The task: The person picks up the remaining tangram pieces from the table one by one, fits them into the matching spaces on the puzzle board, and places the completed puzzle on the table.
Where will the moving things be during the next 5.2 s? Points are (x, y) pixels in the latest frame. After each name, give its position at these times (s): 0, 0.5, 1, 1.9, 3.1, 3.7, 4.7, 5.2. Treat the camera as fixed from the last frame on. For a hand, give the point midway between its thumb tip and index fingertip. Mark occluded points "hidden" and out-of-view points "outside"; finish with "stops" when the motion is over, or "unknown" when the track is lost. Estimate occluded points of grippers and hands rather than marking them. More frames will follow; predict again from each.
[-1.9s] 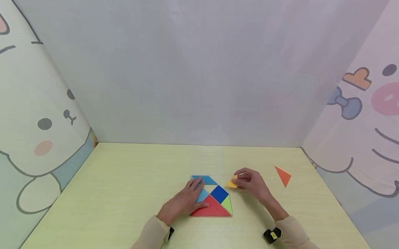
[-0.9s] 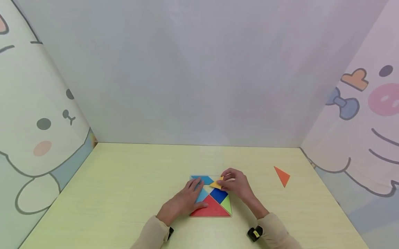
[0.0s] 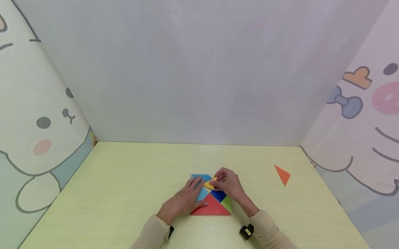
right hand: (213, 183) (213, 186) (212, 189) (219, 187) (244, 181) (254, 180) (270, 176) (280, 175)

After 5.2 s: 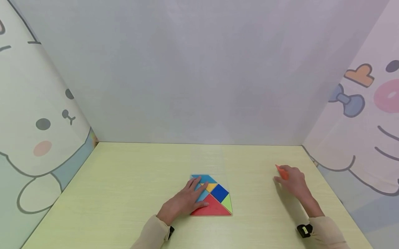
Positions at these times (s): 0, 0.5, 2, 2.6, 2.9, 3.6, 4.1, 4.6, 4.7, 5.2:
orange tangram triangle: (284, 174) (285, 174) (285, 175) (282, 176) (279, 175) (266, 175) (256, 174) (248, 174) (246, 174) (239, 174)
right hand: (280, 175) (285, 177) (289, 177) (286, 177) (282, 175) (269, 175) (259, 175) (250, 174) (249, 174) (240, 174)

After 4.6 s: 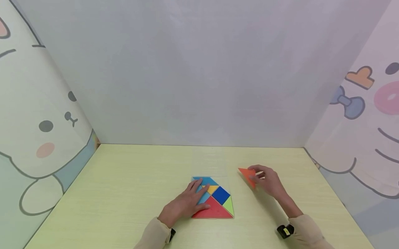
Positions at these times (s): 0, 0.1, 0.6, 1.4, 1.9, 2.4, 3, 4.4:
orange tangram triangle: (249, 176) (247, 176) (240, 176) (229, 179) (225, 180) stops
right hand: (251, 176) (250, 176) (241, 176) (229, 179) (226, 181) (224, 182) (224, 183) (224, 193)

